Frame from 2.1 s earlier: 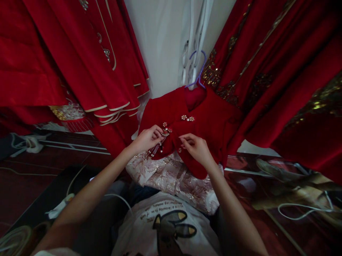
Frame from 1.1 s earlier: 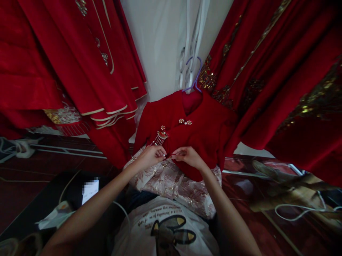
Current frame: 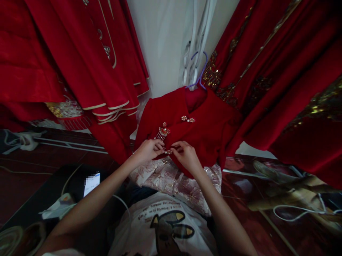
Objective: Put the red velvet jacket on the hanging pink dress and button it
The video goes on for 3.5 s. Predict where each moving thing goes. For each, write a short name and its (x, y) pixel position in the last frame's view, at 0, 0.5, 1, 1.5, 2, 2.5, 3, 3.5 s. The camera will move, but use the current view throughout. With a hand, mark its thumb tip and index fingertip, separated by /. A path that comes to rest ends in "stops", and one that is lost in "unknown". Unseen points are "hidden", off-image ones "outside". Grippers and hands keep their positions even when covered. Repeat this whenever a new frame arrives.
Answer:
left hand: (163, 150)/(164, 147) (166, 156)/(166, 151) (166, 155)/(165, 153) (167, 154)/(166, 153) (167, 131)/(168, 129) (168, 127)/(167, 130) (187, 124)/(187, 118) (189, 119)/(192, 120)
right hand: (174, 148)/(172, 146) (176, 172)/(176, 165) (171, 154)/(172, 153) (170, 155)/(174, 154) (179, 162)/(182, 159) (179, 160)/(183, 157) (181, 169)/(183, 163) (183, 162)/(180, 156)

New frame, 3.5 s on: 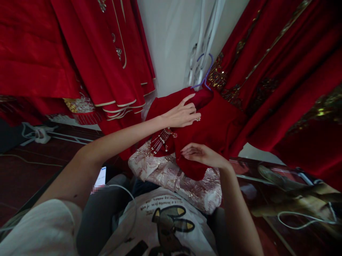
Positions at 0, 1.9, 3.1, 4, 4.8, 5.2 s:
red velvet jacket: (194, 128) (209, 105) (231, 169) stops
pink brocade dress: (174, 176) (174, 176) (182, 161) (185, 162) (179, 162) (181, 161)
purple wire hanger: (204, 82) (204, 82) (204, 82) (197, 85) (197, 84) (204, 84)
left hand: (193, 119)/(196, 119) (172, 104)/(173, 100) (154, 129)/(152, 130) (174, 117)/(173, 120) (172, 119)/(169, 121) (185, 128)/(182, 133)
right hand: (186, 159)/(183, 153) (248, 107)/(254, 108) (238, 133)/(237, 135) (266, 136)/(268, 135) (277, 130)/(276, 130) (243, 101)/(242, 104)

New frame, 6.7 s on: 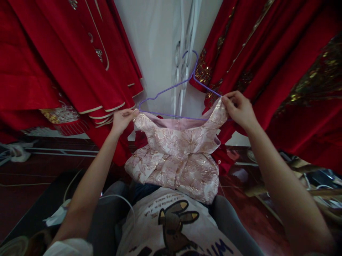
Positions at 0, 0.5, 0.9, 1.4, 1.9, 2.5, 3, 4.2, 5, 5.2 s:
red velvet jacket: (224, 159) (224, 159) (224, 159) (224, 158) (137, 123) (168, 112) (170, 110) (188, 109) (185, 120) (186, 122)
pink brocade dress: (177, 154) (178, 153) (179, 154) (180, 153) (184, 151) (184, 154) (178, 171) stops
left hand: (138, 113)/(136, 114) (137, 108)/(137, 107) (155, 94)/(154, 93) (149, 129)/(150, 127) (150, 91)/(149, 92) (169, 97)/(169, 98) (169, 101)/(166, 105) (171, 103)/(169, 105) (175, 111)/(172, 109) (179, 116)/(179, 113)
right hand: (224, 98)/(224, 99) (224, 99)/(224, 99) (219, 101)/(219, 103) (217, 99)/(218, 104) (222, 100)/(222, 103) (200, 92)/(202, 104) (193, 97)/(195, 102) (266, 116)/(253, 108) (196, 128)/(192, 113) (193, 129)/(187, 115)

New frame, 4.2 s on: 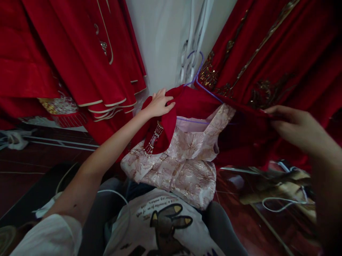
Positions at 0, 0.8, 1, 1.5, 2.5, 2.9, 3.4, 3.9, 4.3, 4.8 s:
red velvet jacket: (190, 111) (186, 122) (187, 124) stops
left hand: (173, 104)/(171, 105) (176, 112)/(173, 110) (180, 118)/(180, 115) (180, 126)/(174, 122) (186, 124)/(185, 124) (186, 125)/(186, 125) (184, 125)/(185, 126) (185, 125)/(184, 127) (188, 134)/(187, 124) (176, 137)/(181, 131)
right hand: (270, 125)/(257, 116) (196, 131)/(194, 116) (193, 132)/(189, 117) (186, 127)/(187, 122) (191, 122)/(192, 115) (189, 123)/(191, 115) (187, 124)/(189, 116) (186, 125)/(188, 117) (187, 123)/(189, 115) (174, 148)/(186, 123)

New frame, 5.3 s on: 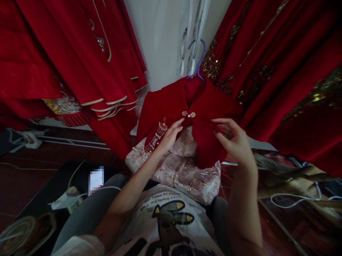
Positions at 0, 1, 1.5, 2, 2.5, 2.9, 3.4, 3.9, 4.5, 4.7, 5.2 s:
red velvet jacket: (191, 119) (187, 123) stops
left hand: (181, 127)/(186, 120) (163, 124)/(162, 120) (168, 125)/(166, 120) (161, 129)/(162, 125) (157, 151)/(159, 145) (166, 154)/(168, 147) (169, 151)/(168, 147) (167, 151)/(167, 147) (157, 139)/(156, 136) (161, 142)/(161, 141) (167, 150)/(168, 149)
right hand: (212, 133)/(210, 121) (175, 130)/(172, 127) (170, 121)/(166, 119) (177, 128)/(174, 124) (174, 148)/(175, 146) (172, 149)/(174, 147) (171, 146)/(172, 145) (170, 147)/(171, 146) (177, 141)/(176, 139) (183, 137)/(181, 136) (177, 150)/(174, 146)

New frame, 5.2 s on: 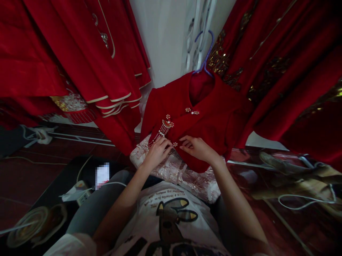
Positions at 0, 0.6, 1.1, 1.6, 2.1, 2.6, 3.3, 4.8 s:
left hand: (171, 147)/(173, 147) (172, 146)/(172, 144) (172, 146)/(171, 146) (171, 146)/(171, 145) (171, 145)/(171, 143) (171, 146)/(171, 145) (171, 146)/(171, 146) (170, 124)/(171, 121)
right hand: (181, 148)/(179, 144) (179, 145)/(176, 143) (175, 147)/(177, 145) (175, 147)/(177, 145) (175, 147)/(177, 145) (175, 147)/(177, 145) (176, 147)/(177, 145) (204, 123)/(218, 104)

